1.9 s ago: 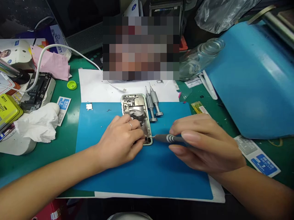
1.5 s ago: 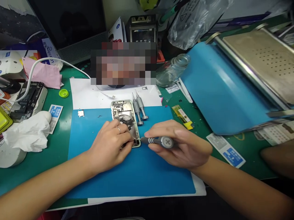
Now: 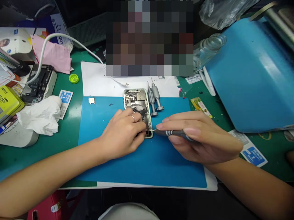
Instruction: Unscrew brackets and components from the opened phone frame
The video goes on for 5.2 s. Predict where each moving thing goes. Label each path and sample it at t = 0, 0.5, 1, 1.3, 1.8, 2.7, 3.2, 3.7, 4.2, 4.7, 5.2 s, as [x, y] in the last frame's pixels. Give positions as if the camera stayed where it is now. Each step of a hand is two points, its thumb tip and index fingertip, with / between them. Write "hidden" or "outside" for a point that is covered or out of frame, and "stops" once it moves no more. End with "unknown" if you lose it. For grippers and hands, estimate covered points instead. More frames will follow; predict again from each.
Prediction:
gray precision screwdriver with ringed grip: [174, 133] [177, 129] [210, 108] [200, 100] [194, 102] [190, 98] [187, 100] [187, 99] [189, 103] stops
left hand: [145, 131]/[141, 135] [145, 131]/[138, 135] [145, 130]/[139, 134] [145, 130]/[139, 134] [142, 124]/[147, 125] [153, 128]/[150, 119] [152, 129]/[150, 125] [151, 128]/[149, 130] [154, 132]/[148, 134] [156, 134]/[149, 132] [152, 131]/[149, 132]
right hand: [169, 134]/[187, 127] [161, 130]/[193, 118] [181, 115]/[254, 92] [181, 106]/[223, 81] [177, 106]/[207, 84] [186, 99]/[215, 73] [181, 103]/[210, 76] [178, 103]/[208, 77] [178, 110]/[216, 81] [176, 112]/[213, 84] [176, 111]/[215, 83]

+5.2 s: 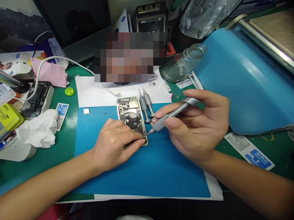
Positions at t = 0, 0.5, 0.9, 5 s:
left hand: [145, 140]/[143, 140] [145, 140]/[143, 140] [145, 139]/[143, 140] [135, 136]/[134, 141]

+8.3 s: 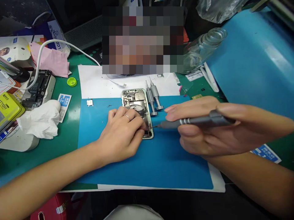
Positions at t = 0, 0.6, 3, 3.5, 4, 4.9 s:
gray precision screwdriver with ringed grip: hidden [190, 110] [157, 137] [157, 138] [158, 138] [159, 141]
left hand: [142, 129]/[142, 132] [150, 137]/[147, 133] unknown

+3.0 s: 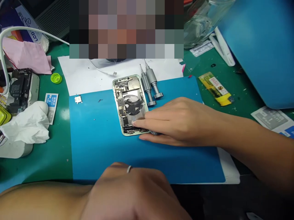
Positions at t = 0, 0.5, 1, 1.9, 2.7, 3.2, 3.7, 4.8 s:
gray precision screwdriver with ringed grip: [154, 131] [155, 132] [156, 133] [157, 136] [157, 135] [169, 134] [165, 138] [169, 135]

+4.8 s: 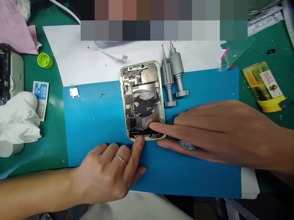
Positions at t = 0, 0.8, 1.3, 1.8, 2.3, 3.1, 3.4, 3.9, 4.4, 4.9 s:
gray precision screwdriver with ringed grip: [186, 145] [186, 140] [186, 145] [181, 147] [182, 146] [180, 145] [204, 142] hidden hidden [249, 106]
left hand: [142, 166]/[142, 139] [141, 161]/[143, 139] [141, 161]/[142, 139] [142, 161]/[141, 138] [140, 161]/[142, 139] [141, 161]/[141, 139] [142, 164]/[140, 140] [141, 167]/[140, 140] [141, 167]/[139, 141] [62, 100]/[61, 91]
right hand: [162, 140]/[151, 125] [166, 141]/[156, 126] [165, 139]/[155, 128] [162, 141]/[145, 128] [161, 139]/[145, 128] [160, 139]/[147, 127] [195, 156]/[165, 134] unknown

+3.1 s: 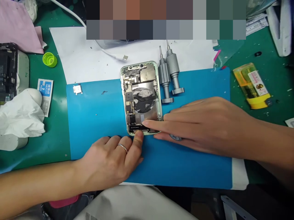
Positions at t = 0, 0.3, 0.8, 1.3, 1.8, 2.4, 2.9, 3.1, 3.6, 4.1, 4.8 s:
gray precision screwdriver with ringed grip: [175, 137] [195, 132] [265, 107] hidden [232, 99] [218, 100] [217, 98] [218, 99] [219, 99] [167, 138] [164, 138]
small square metal cover plate: [78, 89] [78, 89] [78, 89] [78, 89] [78, 89] [76, 88] [105, 112] [118, 119] hidden hidden [132, 120]
left hand: [140, 154]/[140, 134] [141, 156]/[139, 134] [140, 159]/[139, 135] [140, 159]/[138, 135] [66, 96]/[65, 88] [74, 95]/[75, 92] [101, 119]/[101, 113] [116, 127]/[114, 121] [129, 123]/[124, 120] [128, 132]/[119, 131] [126, 147]/[128, 121]
right hand: [157, 133]/[146, 122] [187, 144]/[162, 126] [198, 91]/[215, 54] unknown

